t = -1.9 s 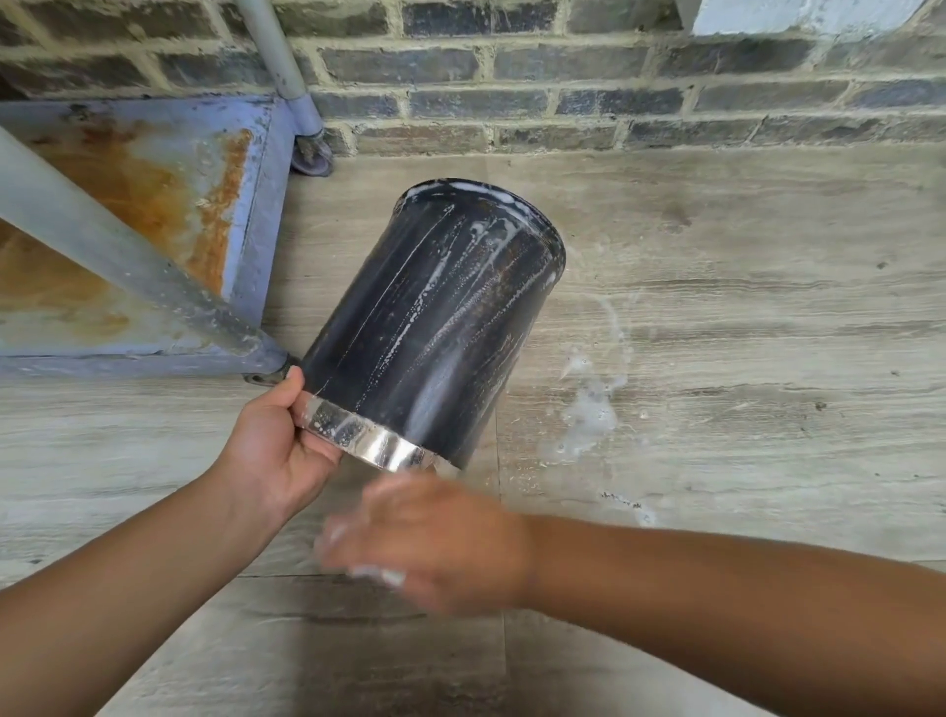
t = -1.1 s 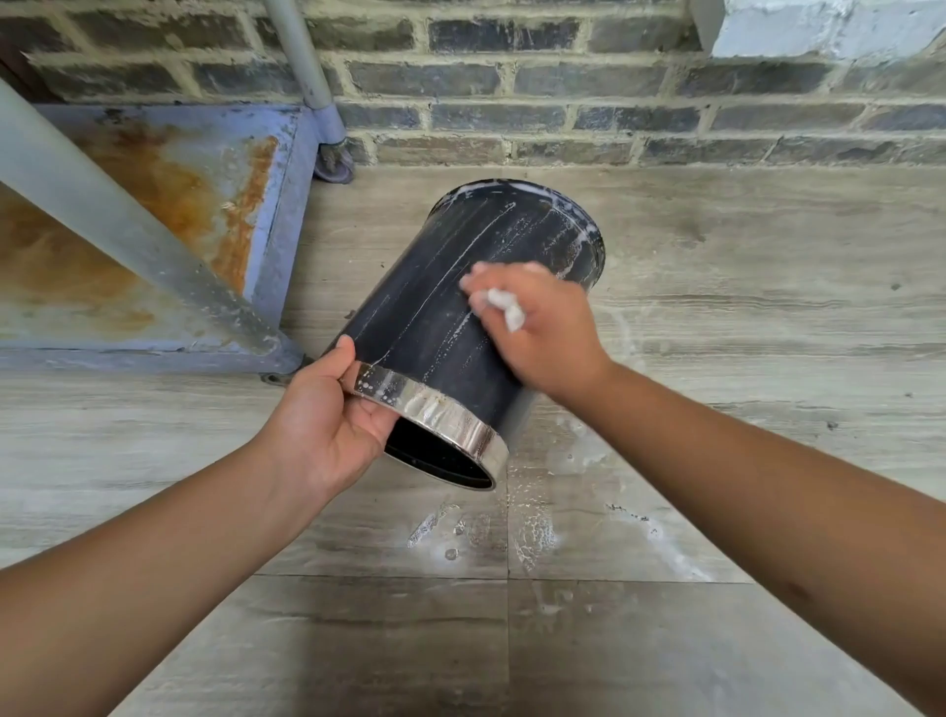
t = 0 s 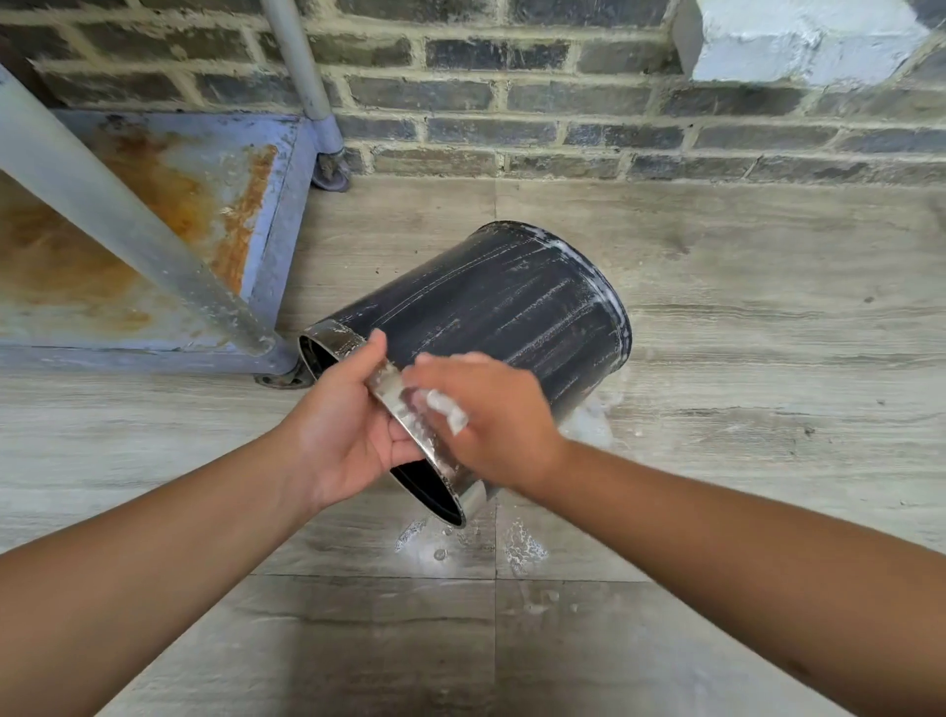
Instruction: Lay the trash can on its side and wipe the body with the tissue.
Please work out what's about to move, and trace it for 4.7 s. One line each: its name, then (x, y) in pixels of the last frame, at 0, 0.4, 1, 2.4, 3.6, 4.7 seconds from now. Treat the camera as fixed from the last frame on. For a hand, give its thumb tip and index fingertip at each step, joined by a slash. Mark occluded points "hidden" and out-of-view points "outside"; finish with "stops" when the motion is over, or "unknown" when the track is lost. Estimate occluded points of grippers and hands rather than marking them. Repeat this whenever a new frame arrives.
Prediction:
black trash can with chrome rim: (476, 347) (475, 357) (477, 368) (498, 374) (522, 353) (519, 284)
crumpled white tissue: (446, 409) (500, 349) (459, 312) (493, 595) (483, 617) (590, 228)
left hand: (383, 330)/(447, 370) (433, 393)/(450, 378) (409, 413)/(432, 355) (395, 424)/(443, 376) (428, 214)/(512, 279) (542, 356)/(531, 347)
right hand: (428, 396)/(405, 372) (456, 351)/(448, 342) (425, 309)/(410, 306) (510, 570)/(457, 570) (457, 579)/(457, 576) (557, 218)/(550, 205)

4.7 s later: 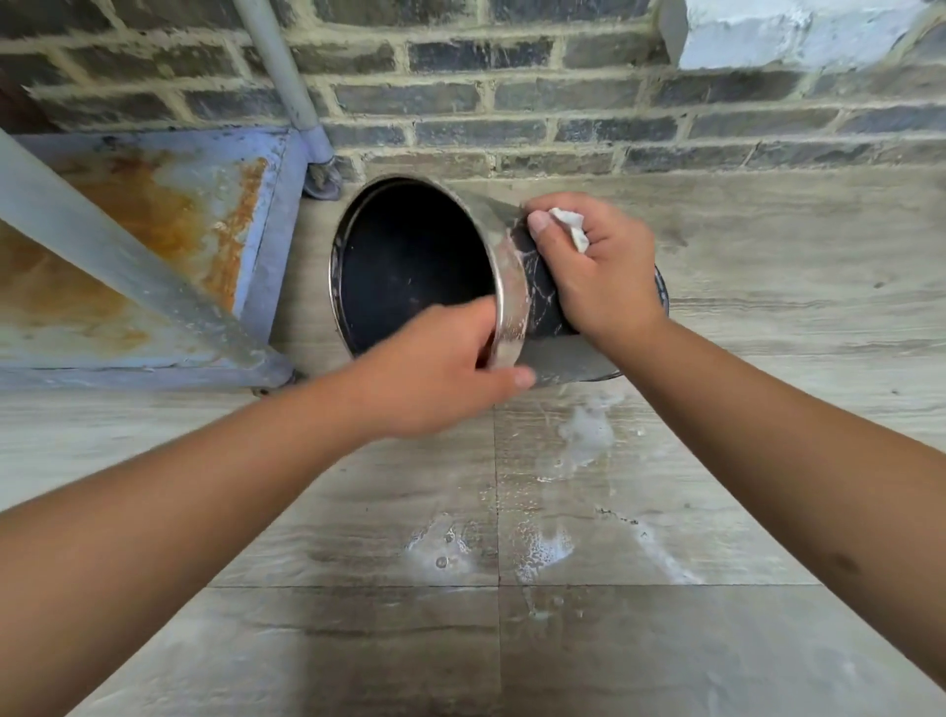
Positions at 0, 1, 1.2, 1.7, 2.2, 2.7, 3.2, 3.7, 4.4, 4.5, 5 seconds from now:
black trash can with chrome rim: (500, 288) (448, 356) (441, 350) (434, 346) (411, 381) (406, 368) (417, 364) (419, 369) (407, 329) (406, 332) (416, 309)
crumpled white tissue: (571, 228) (545, 229) (615, 201) (456, 297) (628, 232) (450, 293) (602, 258) (525, 254) (509, 283) (552, 307) (452, 275)
left hand: (526, 361)/(514, 352) (338, 255)/(357, 247) (365, 244)/(386, 238) (334, 267)/(390, 279) (312, 267)/(333, 262) (328, 237)/(348, 237) (352, 231)/(365, 231) (372, 231)/(396, 250) (411, 267)/(440, 269) (410, 261)/(433, 262) (419, 218)/(432, 248)
right hand: (536, 219)/(529, 206) (525, 220)/(525, 223) (587, 191)/(573, 213) (447, 285)/(438, 266) (603, 236)/(591, 242) (439, 287)/(433, 274) (587, 248)/(583, 253) (510, 248)/(508, 263) (498, 271)/(485, 270) (545, 299)/(534, 293) (431, 267)/(425, 241)

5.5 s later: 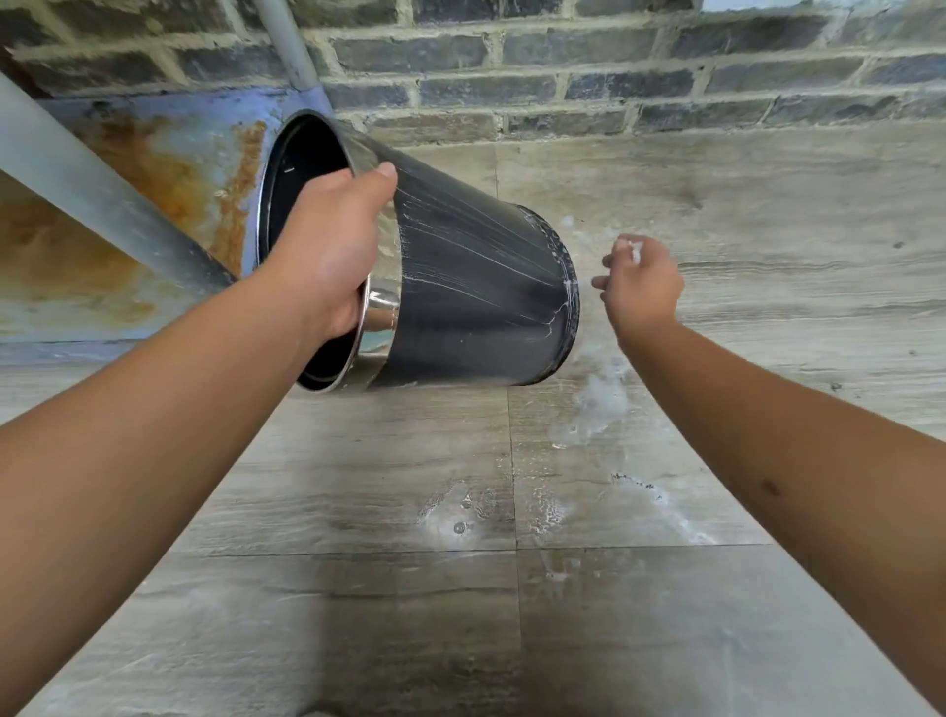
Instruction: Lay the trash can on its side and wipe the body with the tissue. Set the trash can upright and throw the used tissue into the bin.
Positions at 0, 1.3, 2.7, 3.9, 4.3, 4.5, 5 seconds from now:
black trash can with chrome rim: (426, 269) (432, 278) (434, 288) (495, 247) (523, 225) (529, 211) (560, 205)
crumpled white tissue: (636, 251) (524, 174) (502, 205) (585, 446) (584, 425) (591, 389) (616, 360)
left hand: (403, 163)/(408, 188) (346, 206)/(363, 222) (337, 211)/(361, 221) (491, 232)/(462, 224) (600, 167)/(597, 184) (606, 167)/(607, 182) (671, 188)/(634, 207)
right hand: (618, 244)/(611, 244) (491, 196)/(512, 156) (504, 204)/(502, 201) (561, 465)/(562, 462) (550, 448)/(544, 436) (552, 405)/(546, 391) (577, 364)/(576, 361)

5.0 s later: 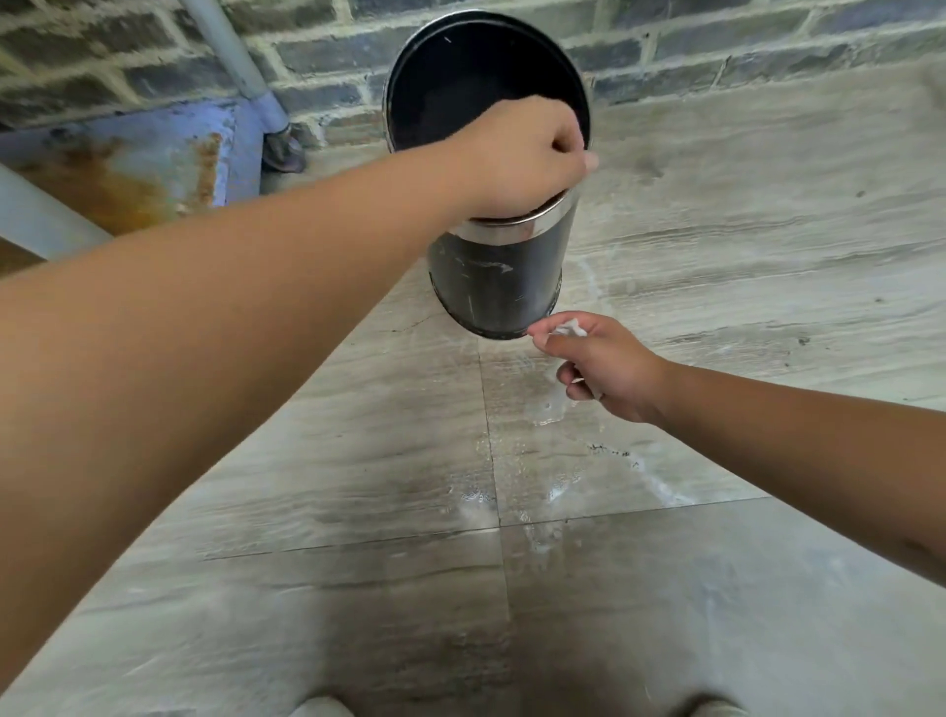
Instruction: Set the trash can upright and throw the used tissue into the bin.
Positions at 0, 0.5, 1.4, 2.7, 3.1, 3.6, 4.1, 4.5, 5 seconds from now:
black trash can with chrome rim: (492, 185) (470, 170) (474, 184) (469, 188) (475, 190) (475, 191) (474, 195) (475, 195) (470, 182)
crumpled white tissue: (569, 333) (537, 303) (484, 256) (473, 304) (501, 266) (503, 306) (483, 246) (475, 308) (498, 342)
left hand: (594, 158)/(565, 180) (499, 200)/(476, 208) (484, 167)/(460, 196) (486, 170)/(459, 200) (484, 166)/(452, 197) (487, 172)/(455, 195) (484, 183)/(448, 205) (485, 183)/(450, 205) (479, 195)/(469, 201)
right hand: (533, 341)/(531, 337) (526, 321)/(525, 307) (474, 256)/(490, 269) (465, 305)/(471, 309) (498, 263)/(499, 271) (498, 308)/(509, 306) (481, 245)/(485, 251) (462, 311)/(474, 318) (499, 342)/(498, 346)

